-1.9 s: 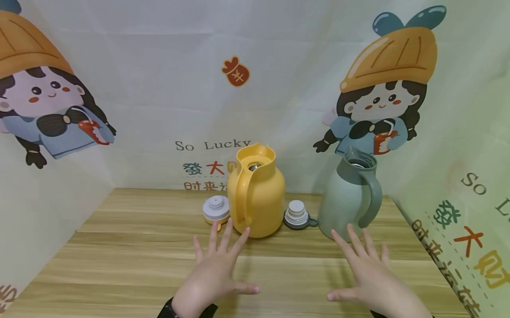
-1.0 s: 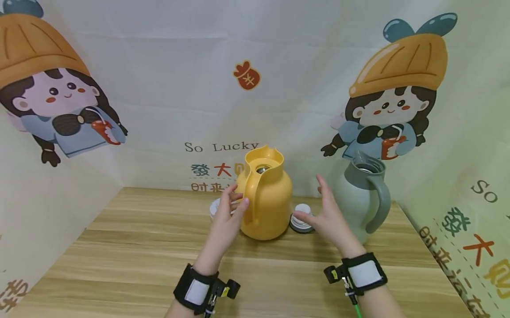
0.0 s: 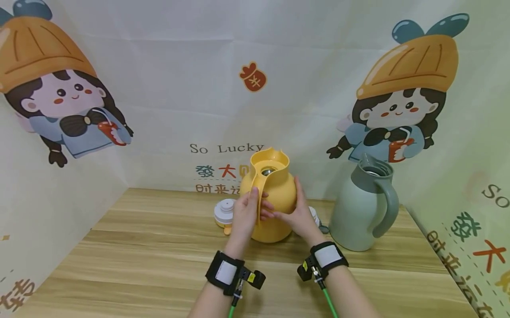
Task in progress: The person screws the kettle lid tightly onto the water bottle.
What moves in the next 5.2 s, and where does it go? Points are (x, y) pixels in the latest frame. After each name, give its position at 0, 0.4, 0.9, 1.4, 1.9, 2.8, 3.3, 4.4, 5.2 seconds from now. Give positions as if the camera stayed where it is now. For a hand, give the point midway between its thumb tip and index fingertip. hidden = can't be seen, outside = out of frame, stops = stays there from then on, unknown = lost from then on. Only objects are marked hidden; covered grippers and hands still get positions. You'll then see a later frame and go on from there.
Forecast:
yellow thermos kettle: (269, 199) (269, 198) (268, 197) (268, 194) (279, 202) (309, 253) (308, 258) stops
left hand: (255, 189) (256, 195) (255, 197) (256, 196) (268, 207) (305, 276) (312, 287) stops
right hand: (277, 191) (276, 192) (275, 191) (275, 189) (287, 195) (319, 249) (321, 255) stops

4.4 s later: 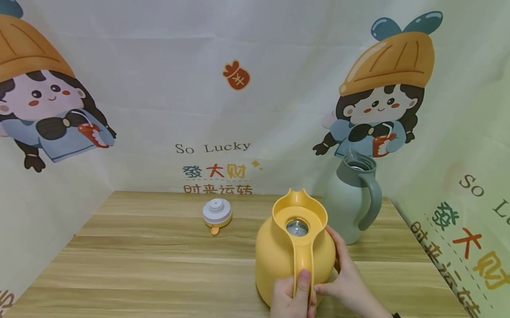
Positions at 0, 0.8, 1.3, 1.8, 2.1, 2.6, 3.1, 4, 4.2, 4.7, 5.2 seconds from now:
yellow and white kettle lid: (218, 213) (218, 213) (218, 213) (218, 213) (218, 213) (218, 213) (220, 213) (219, 213) (219, 212) (217, 213) (225, 199)
left hand: (301, 279) (301, 279) (301, 280) (264, 249) (224, 203) (215, 189) (221, 196) (220, 200) (221, 201) (220, 203) (226, 189)
right hand: (309, 249) (310, 250) (310, 250) (323, 260) (307, 266) (288, 264) stops

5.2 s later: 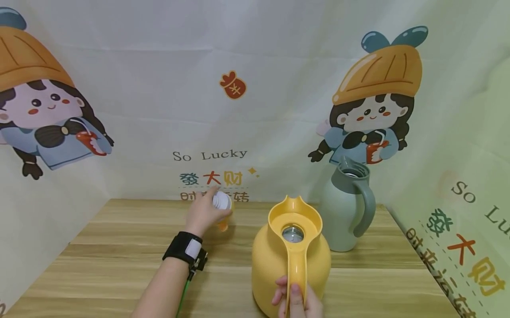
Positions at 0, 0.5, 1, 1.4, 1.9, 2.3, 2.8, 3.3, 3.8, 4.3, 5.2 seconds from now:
yellow and white kettle lid: (221, 205) (233, 193) (245, 185) (251, 180) (265, 178) (286, 185) (294, 195) (300, 207) (300, 212) (300, 214) (299, 217)
left hand: (222, 195) (232, 184) (244, 180) (248, 175) (260, 170) (273, 178) (278, 193) (283, 208) (285, 213) stops

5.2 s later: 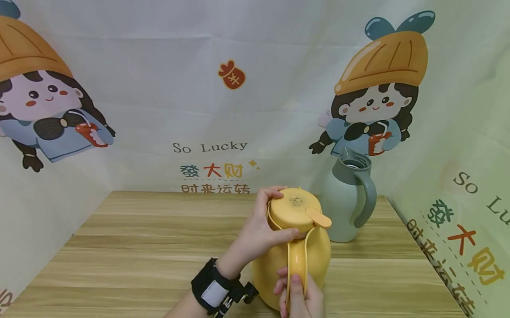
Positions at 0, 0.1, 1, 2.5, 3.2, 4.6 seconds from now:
yellow and white kettle lid: (295, 208) (295, 209) (305, 210) (300, 213) (308, 210) (298, 213)
left hand: (282, 210) (283, 207) (315, 196) (310, 217) (310, 198) (300, 213)

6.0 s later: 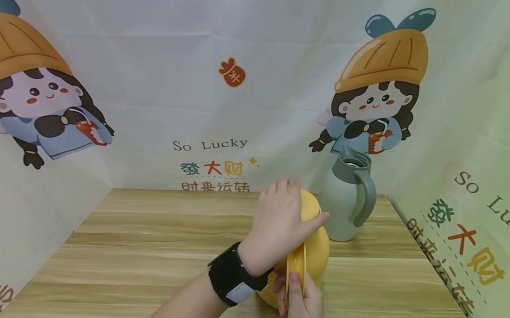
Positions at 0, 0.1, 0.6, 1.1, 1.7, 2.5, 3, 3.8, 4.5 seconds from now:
left hand: (302, 195) (302, 198) (300, 201) (302, 204) (301, 208) (304, 207) (308, 193) (306, 202) (305, 207)

